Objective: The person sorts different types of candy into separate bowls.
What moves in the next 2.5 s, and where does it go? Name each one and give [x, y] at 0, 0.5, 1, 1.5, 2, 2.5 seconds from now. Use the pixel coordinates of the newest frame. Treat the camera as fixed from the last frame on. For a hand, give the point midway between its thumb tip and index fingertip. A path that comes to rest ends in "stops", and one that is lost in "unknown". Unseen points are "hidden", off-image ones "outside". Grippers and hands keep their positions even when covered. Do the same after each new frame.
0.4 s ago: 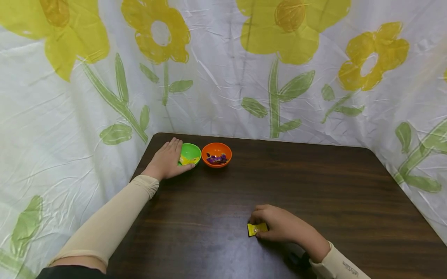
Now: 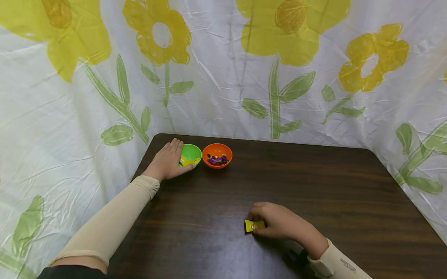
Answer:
yellow wrapped candy: [255, 226] [249, 212] [243, 188] [234, 176] [217, 161] [201, 156]
right hand: [247, 227] [243, 215] [237, 191] [227, 178] [211, 163] [196, 157]

